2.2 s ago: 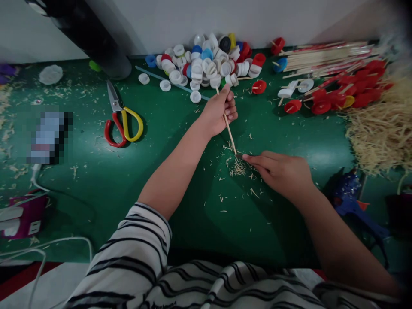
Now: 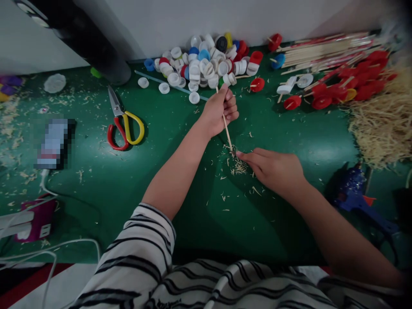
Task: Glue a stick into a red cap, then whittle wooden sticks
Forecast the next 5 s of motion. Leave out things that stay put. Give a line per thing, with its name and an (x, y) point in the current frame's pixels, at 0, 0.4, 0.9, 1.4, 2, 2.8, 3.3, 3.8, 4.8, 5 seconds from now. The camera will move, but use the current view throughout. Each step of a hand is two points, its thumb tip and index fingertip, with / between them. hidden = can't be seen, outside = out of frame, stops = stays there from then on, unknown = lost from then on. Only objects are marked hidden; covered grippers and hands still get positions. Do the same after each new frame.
left hand: (225, 78)/(225, 98) (227, 75)/(225, 98) (217, 74)/(223, 97) (217, 73)/(226, 94) (217, 71)/(225, 97) (216, 75)/(221, 99) (217, 74)/(221, 99) (215, 74)/(220, 99) (218, 72)/(222, 100) (218, 72)/(222, 99)
right hand: (246, 159)/(239, 156) (246, 159)/(240, 156) (239, 156)/(233, 154) (239, 155)/(234, 150) (237, 155)/(237, 156) (240, 160)/(238, 159) (240, 155)/(238, 155) (242, 158)/(240, 158) (242, 162)/(239, 161) (244, 162)/(241, 161)

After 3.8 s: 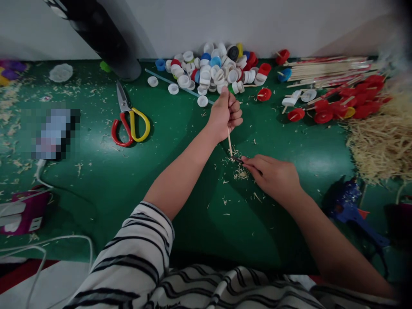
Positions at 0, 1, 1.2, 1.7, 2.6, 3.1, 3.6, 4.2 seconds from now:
left hand: (226, 81)/(229, 105) (229, 79)/(230, 106) (229, 79)/(230, 105) (233, 80)/(233, 105) (235, 82)/(234, 105) (232, 81)/(234, 105) (230, 82)/(231, 103) (235, 81)/(234, 104)

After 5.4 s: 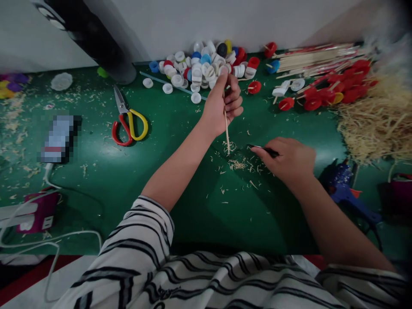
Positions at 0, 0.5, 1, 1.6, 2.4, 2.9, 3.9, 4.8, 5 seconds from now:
thin wooden stick: (226, 116) (244, 124) (266, 132) (264, 132) (261, 128) stops
small black craft knife: (264, 150) (263, 154) (265, 151) (264, 145) (259, 150) (256, 158) (260, 148) (256, 163) (258, 162)
left hand: (223, 56)/(232, 89) (236, 59)/(246, 104) (305, 75)/(277, 117) (305, 92)/(269, 123) (296, 83)/(267, 120) (300, 86)/(264, 122) (302, 75)/(264, 118) (296, 87)/(262, 119) (308, 86)/(264, 121)
right hand: (251, 146)/(264, 153) (249, 151)/(265, 158) (258, 149)/(255, 146) (259, 144)/(259, 148) (254, 150)/(257, 154) (252, 155)/(256, 160) (257, 147)/(258, 151) (254, 161)/(256, 165) (256, 159)/(259, 163)

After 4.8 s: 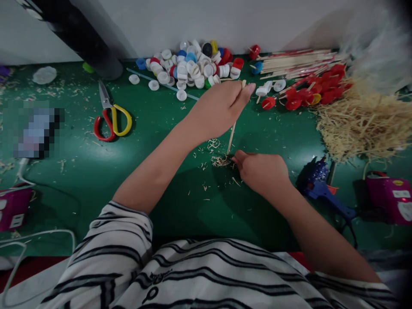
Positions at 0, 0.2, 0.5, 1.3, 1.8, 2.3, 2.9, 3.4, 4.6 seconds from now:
small black craft knife: (240, 161) (241, 159) (246, 143) (244, 144) (238, 157) (242, 143) (238, 155) (242, 142) (237, 159)
left hand: (264, 82)/(237, 114) (272, 80)/(239, 116) (276, 82)/(244, 119) (272, 84)/(243, 118) (266, 85)/(242, 118) (271, 83)/(240, 118) (271, 81)/(240, 120) (262, 85)/(239, 119) (268, 82)/(239, 120)
right hand: (237, 159)/(241, 163) (239, 156)/(243, 161) (240, 139)/(243, 145) (240, 142)/(243, 147) (232, 153)/(238, 159) (236, 140)/(240, 145) (233, 151)/(238, 157) (236, 140)/(239, 145) (231, 155)/(236, 160)

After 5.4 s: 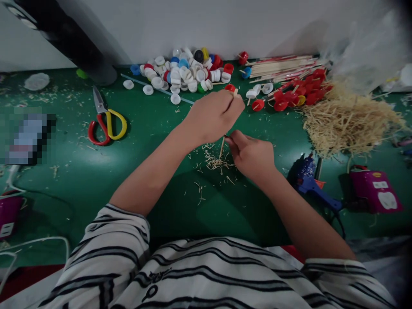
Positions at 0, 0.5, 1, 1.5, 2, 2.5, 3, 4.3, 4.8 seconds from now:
small black craft knife: (234, 143) (231, 157) (234, 144) (233, 157) (233, 147) (231, 152) (231, 157) (233, 142) (231, 153)
left hand: (244, 90)/(228, 121) (239, 94)/(225, 119) (247, 92)/(227, 122) (257, 92)/(228, 126) (249, 96)/(229, 121) (240, 96)/(226, 119) (237, 99)/(225, 119) (238, 102)/(224, 120) (233, 98)/(219, 117)
right hand: (227, 138)/(231, 143) (224, 155)/(229, 159) (227, 138)/(231, 145) (225, 154)/(231, 159) (225, 145)/(230, 150) (226, 149)/(231, 156) (226, 157)/(228, 159) (226, 139)/(230, 145) (226, 152)/(231, 158)

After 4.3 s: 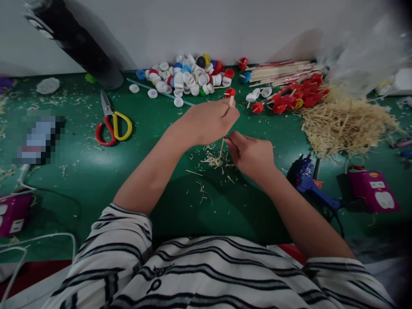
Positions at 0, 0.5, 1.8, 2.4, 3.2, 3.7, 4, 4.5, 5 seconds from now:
small black craft knife: (234, 143) (231, 154) (231, 148) (231, 154) (232, 156) (231, 160) (231, 160) (234, 143) (232, 156)
right hand: (227, 140)/(231, 146) (227, 153)/(231, 158) (226, 146)/(229, 151) (224, 150)/(229, 155) (227, 152)/(230, 157) (227, 158)/(229, 162) (229, 157)/(231, 162) (227, 139)/(230, 144) (225, 154)/(229, 158)

